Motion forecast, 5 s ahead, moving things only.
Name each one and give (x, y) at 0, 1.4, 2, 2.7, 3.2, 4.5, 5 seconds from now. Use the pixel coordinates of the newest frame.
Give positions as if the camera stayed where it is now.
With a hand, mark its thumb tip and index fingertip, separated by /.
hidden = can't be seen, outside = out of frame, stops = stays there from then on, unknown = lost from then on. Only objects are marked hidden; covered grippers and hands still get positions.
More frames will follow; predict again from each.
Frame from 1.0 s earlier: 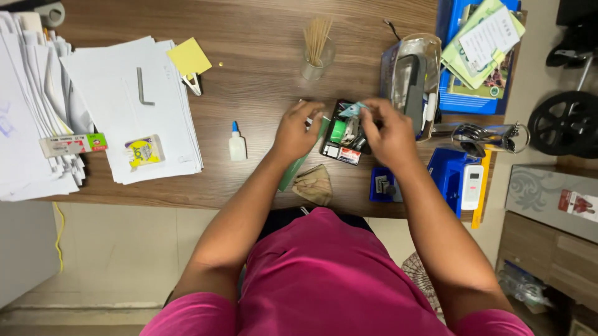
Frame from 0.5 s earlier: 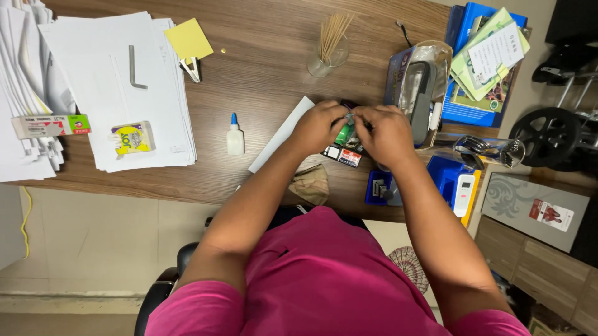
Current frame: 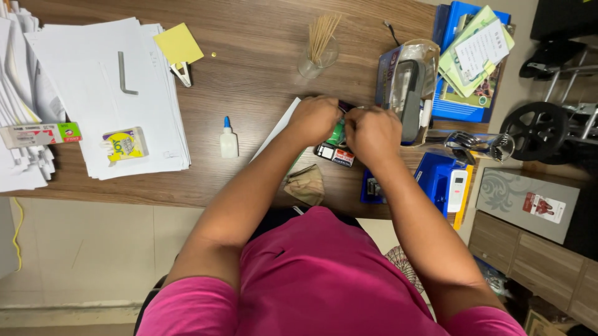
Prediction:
white glue bottle with blue cap: (229, 140) (218, 143) (260, 175) (355, 150) (370, 149) (362, 107) (362, 107)
small white eraser: hidden (245, 186) (245, 186) (245, 186) (245, 186) (245, 186) (267, 175)
left hand: (335, 118)/(333, 121) (215, 157)/(212, 152) (245, 184)/(251, 176) (304, 173)/(307, 168) (322, 164)/(323, 160) (237, 184)/(240, 180) (239, 191)/(245, 187)
right hand: (349, 120)/(349, 120) (249, 178)/(259, 145) (270, 185)/(271, 163) (365, 156)/(367, 152) (382, 161)/(387, 149) (279, 190)/(275, 186) (258, 190)/(253, 184)

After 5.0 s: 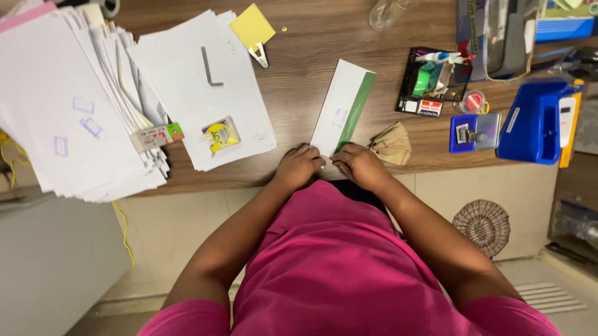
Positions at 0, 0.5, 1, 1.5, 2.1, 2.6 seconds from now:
white envelope with green stripe: (343, 108) (343, 108) (343, 108) (348, 101) (336, 116) (322, 124)
small white eraser: (339, 151) (364, 135) hidden hidden hidden hidden
left hand: (317, 169)/(322, 165) (322, 167)/(325, 159) (429, 128)/(427, 121) (410, 106)/(391, 85) (350, 134)/(338, 122) (314, 144)/(320, 141)
right hand: (338, 165)/(332, 160) (371, 144)/(375, 135) (477, 89)/(482, 81) (468, 118)/(466, 116) (393, 146)/(390, 141) (333, 163)/(329, 162)

